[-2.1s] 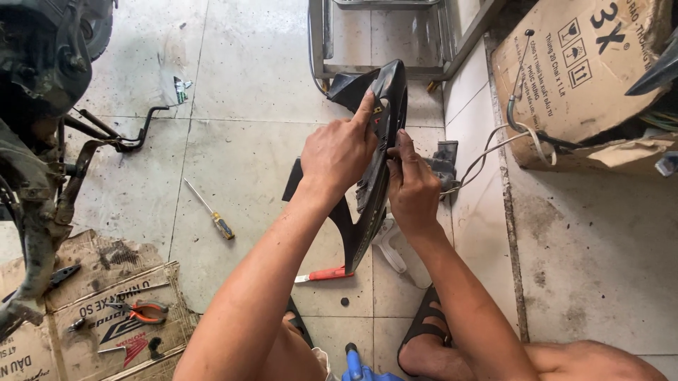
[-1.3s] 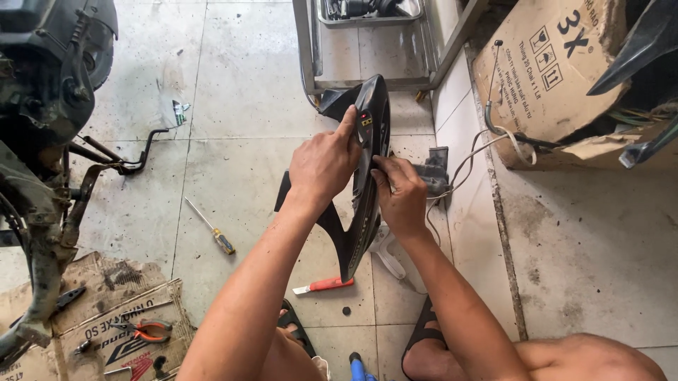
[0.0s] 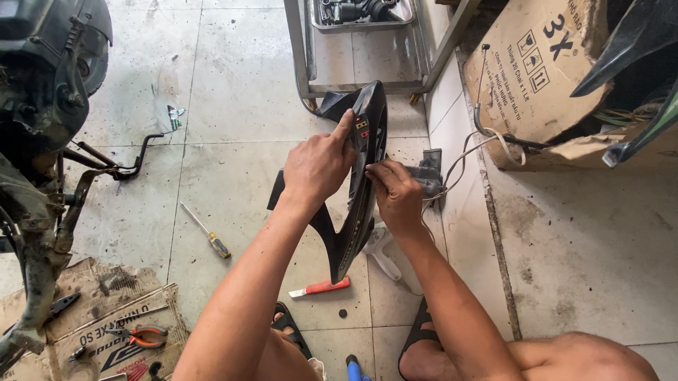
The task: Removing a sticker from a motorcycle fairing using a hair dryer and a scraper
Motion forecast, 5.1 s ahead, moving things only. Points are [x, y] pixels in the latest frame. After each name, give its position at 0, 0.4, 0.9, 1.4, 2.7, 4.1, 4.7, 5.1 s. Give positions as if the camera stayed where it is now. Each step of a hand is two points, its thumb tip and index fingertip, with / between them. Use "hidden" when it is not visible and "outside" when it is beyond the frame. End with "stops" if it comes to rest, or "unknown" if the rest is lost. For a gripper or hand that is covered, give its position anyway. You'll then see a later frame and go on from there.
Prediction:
left hand: [344, 146]/[348, 112] [344, 147]/[348, 114] [338, 147]/[347, 115] [335, 145]/[344, 116] [334, 143]/[338, 113] [339, 146]/[348, 115] [331, 141]/[334, 111] [334, 143]/[337, 113]
right hand: [367, 172]/[366, 168] [366, 170]/[366, 167] [361, 173]/[364, 167] [362, 171]/[364, 156] [366, 165]/[359, 133] [370, 165]/[360, 136] [364, 168]/[358, 161] [360, 169]/[359, 165]

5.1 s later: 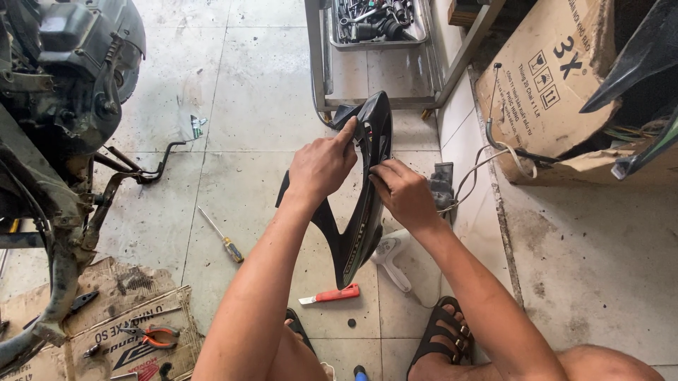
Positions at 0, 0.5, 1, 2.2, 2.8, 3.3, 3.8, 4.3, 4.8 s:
right hand: [373, 176]/[372, 172] [375, 173]/[380, 171] [376, 173]/[381, 172] [378, 174]/[374, 169] [373, 173]/[380, 168] [377, 180]/[384, 178] [378, 177]/[381, 150] [380, 177]/[371, 148] [381, 170]/[370, 140]

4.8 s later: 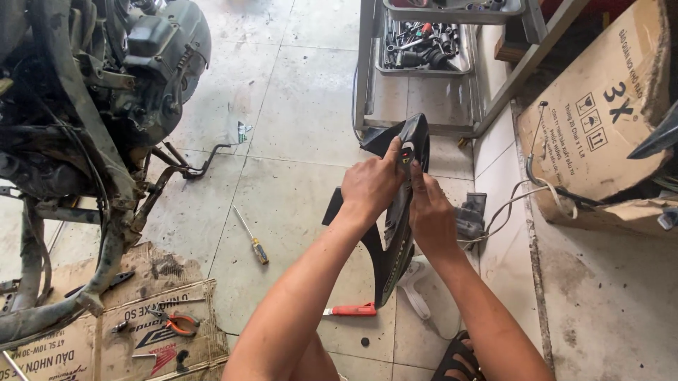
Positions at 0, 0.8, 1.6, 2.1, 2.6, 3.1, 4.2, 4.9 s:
right hand: [418, 191]/[412, 161] [414, 194]/[417, 166] [411, 192]/[411, 188] [413, 192]/[413, 188] [414, 190]/[413, 186] [407, 193]/[415, 197] [409, 192]/[416, 163] [407, 193]/[408, 167]

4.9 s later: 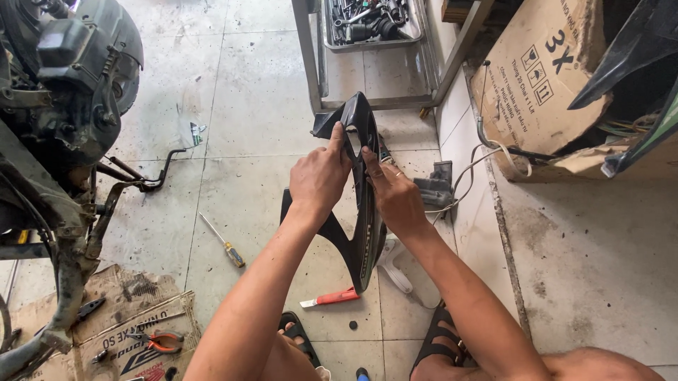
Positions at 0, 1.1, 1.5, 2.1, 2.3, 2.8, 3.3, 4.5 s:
right hand: [366, 176]/[361, 150] [367, 176]/[352, 155] [369, 176]/[363, 150] [369, 174]/[358, 151] [371, 177]/[353, 157] [377, 175]/[357, 156] [371, 174]/[364, 148] [380, 168]/[365, 142]

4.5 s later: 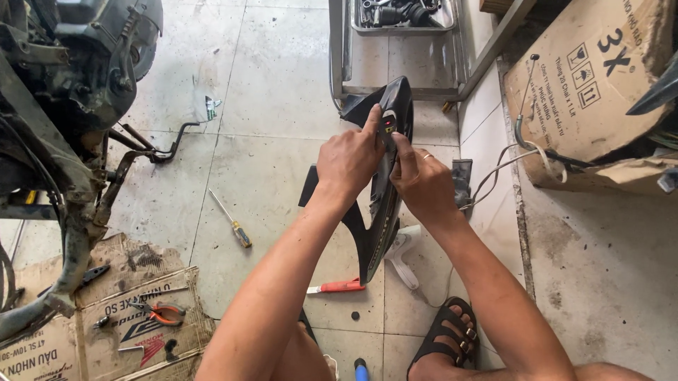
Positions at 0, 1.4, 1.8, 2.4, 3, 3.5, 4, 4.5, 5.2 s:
right hand: [406, 159]/[396, 130] [398, 164]/[398, 153] [400, 166]/[400, 159] [400, 162]/[401, 160] [401, 169]/[400, 166] [399, 164]/[406, 157] [401, 166]/[401, 137] [394, 168]/[400, 141] [395, 168]/[401, 141]

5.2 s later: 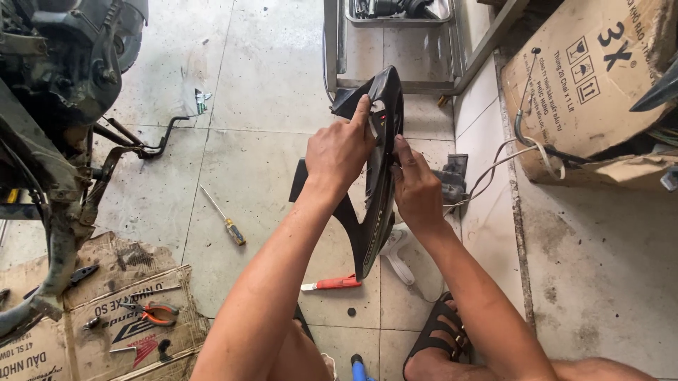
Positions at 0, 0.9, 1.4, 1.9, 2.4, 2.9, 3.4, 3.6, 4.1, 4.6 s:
right hand: [391, 164]/[397, 137] [394, 158]/[393, 156] [395, 160]/[394, 158] [395, 161]/[395, 158] [395, 161]/[394, 159] [392, 164]/[392, 159] [396, 164]/[422, 132] stops

